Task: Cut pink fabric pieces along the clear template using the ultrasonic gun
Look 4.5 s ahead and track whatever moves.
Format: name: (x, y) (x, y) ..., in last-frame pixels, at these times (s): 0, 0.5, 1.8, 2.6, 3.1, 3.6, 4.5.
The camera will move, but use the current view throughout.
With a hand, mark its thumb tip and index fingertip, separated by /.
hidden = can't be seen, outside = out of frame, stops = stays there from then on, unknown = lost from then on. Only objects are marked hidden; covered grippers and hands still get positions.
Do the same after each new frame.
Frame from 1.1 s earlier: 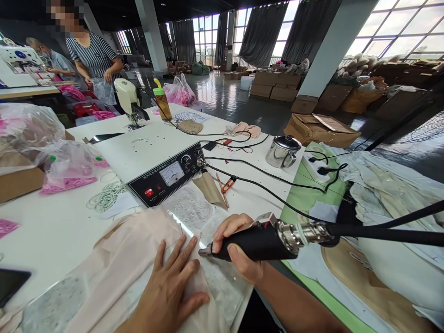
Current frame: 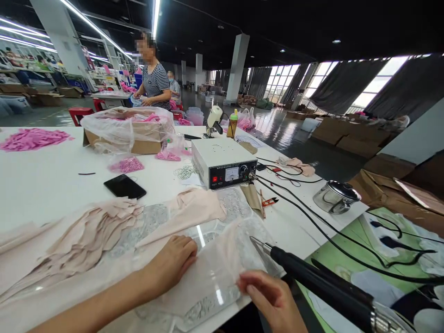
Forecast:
pale pink fabric piece: (184, 287) (149, 282) (114, 291) (118, 297) (69, 237) stops
pale pink fabric piece: (186, 215) (186, 215) (186, 215) (186, 215) (186, 215) (178, 221) (171, 222)
left hand: (193, 253)/(190, 263) (141, 258)/(130, 271) outside outside/(97, 319) outside (64, 266)/(82, 254) (165, 213)/(165, 222)
right hand: (248, 283)/(238, 279) (190, 269)/(197, 271) (137, 322)/outside (114, 315)/(93, 332) (68, 195)/(80, 194) (173, 196)/(178, 191) (204, 220)/(205, 212)

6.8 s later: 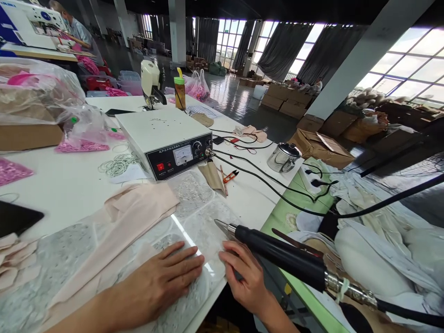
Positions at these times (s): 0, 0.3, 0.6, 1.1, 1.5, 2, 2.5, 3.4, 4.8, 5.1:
black ultrasonic gun: (283, 256) (283, 256) (283, 256) (286, 255) (302, 252) (298, 251) (297, 250) (284, 243) (268, 247) (279, 256)
pale pink fabric piece: (142, 282) (149, 277) (150, 277) (148, 282) (143, 287) (144, 289) (144, 288) (144, 288) (137, 294) (136, 297)
right hand: (231, 260)/(219, 256) (232, 262)/(219, 255) (231, 264)/(218, 255) (278, 257)/(277, 223) (311, 249)/(281, 231) (298, 250)/(277, 235) (293, 251)/(273, 237) (280, 244)/(263, 232) (262, 250)/(248, 238) (274, 259)/(257, 245)

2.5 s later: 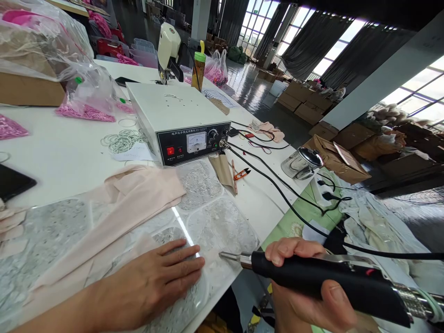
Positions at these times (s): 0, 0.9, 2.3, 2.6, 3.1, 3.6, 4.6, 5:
black ultrasonic gun: (330, 280) (320, 272) (303, 275) (317, 289) (316, 291) (325, 292) (318, 280) (316, 276)
pale pink fabric piece: (139, 282) (138, 282) (131, 290) (128, 293) (127, 298) outside (118, 307) (109, 307)
left hand: (179, 285)/(208, 277) (179, 286)/(206, 279) (186, 286)/(202, 278) (186, 287)/(202, 277) (185, 288)/(203, 280) (175, 283)/(195, 273) (169, 295)/(192, 278) (169, 306)/(193, 275)
right hand: (328, 283)/(299, 257) (316, 274)/(292, 252) (299, 281)/(276, 259) (315, 296)/(287, 270) (312, 296)/(287, 270) (308, 289)/(287, 264) (300, 272)/(286, 254) (298, 267)/(283, 250)

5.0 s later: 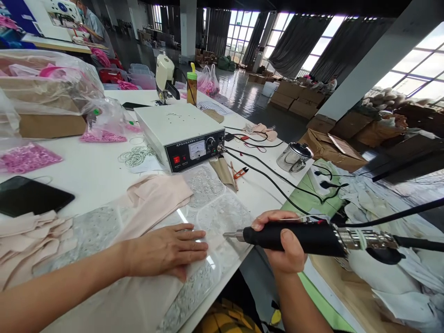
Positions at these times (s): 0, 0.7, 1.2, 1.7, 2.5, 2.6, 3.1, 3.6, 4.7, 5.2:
black ultrasonic gun: (298, 238) (297, 238) (297, 239) (296, 235) (294, 232) (293, 232) (292, 231) (297, 242) (282, 253) (272, 261)
pale pink fabric piece: (146, 282) (142, 291) (133, 301) (135, 298) (136, 297) (136, 296) (138, 293) (140, 293) (139, 297) (135, 304)
left hand: (191, 282)/(207, 258) (189, 278)/(201, 265) (186, 283)/(207, 266) (195, 282)/(219, 259) (190, 289)/(193, 274) (189, 288)/(190, 274) (187, 286)/(190, 272) (180, 284)/(195, 268) (181, 285)/(195, 271) (181, 285)/(194, 272)
right hand: (283, 231)/(272, 222) (283, 231)/(273, 220) (283, 232)/(272, 222) (284, 229)/(273, 219) (282, 226)/(271, 216) (282, 225)/(270, 215) (280, 225)/(269, 215) (291, 238)/(273, 225) (274, 254)/(258, 241) (266, 259)/(250, 247)

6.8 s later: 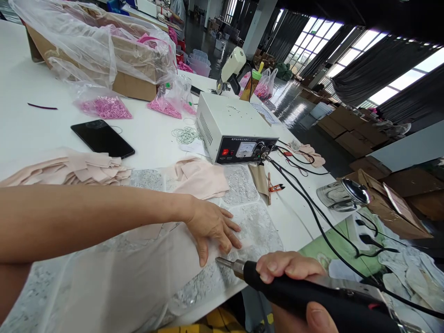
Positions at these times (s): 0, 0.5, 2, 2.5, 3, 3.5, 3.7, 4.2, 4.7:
black ultrasonic gun: (318, 299) (313, 301) (335, 262) (315, 240) (314, 240) (321, 240) (319, 236) (309, 231) (306, 230)
pale pink fabric piece: (151, 271) (151, 272) (210, 257) (214, 252) stops
left hand: (201, 268)/(215, 259) (199, 267)/(213, 260) (204, 261)/(220, 243) (214, 251)/(217, 244) (209, 249)/(214, 243) stops
right hand: (314, 307)/(292, 275) (314, 311)/(288, 279) (331, 256)/(313, 242) (316, 235)/(299, 224) (313, 237)/(296, 225) (319, 239)/(300, 224) (316, 234)/(299, 219) (305, 229)/(290, 214) (301, 225)/(287, 215)

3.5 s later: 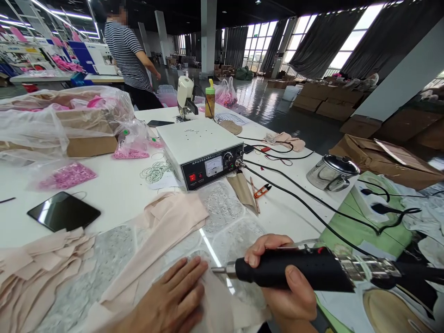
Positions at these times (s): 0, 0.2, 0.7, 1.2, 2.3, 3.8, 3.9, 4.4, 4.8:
black ultrasonic gun: (295, 268) (288, 267) (274, 265) (271, 263) (303, 267) (297, 266) (295, 266) (291, 263) (292, 262)
left hand: (198, 304)/(202, 294) (198, 306)/(202, 294) (199, 306)/(202, 298) (199, 306)/(202, 298) (196, 306)/(209, 283) (210, 320)/(221, 293) (210, 321)/(222, 294) (210, 321)/(222, 296) (209, 327)/(225, 305)
right hand: (292, 268)/(271, 251) (283, 266)/(265, 247) (270, 263)/(252, 246) (264, 258)/(250, 247) (297, 264)/(278, 248) (291, 262)/(272, 248) (290, 265)/(269, 248) (277, 258)/(263, 250) (278, 258)/(263, 247)

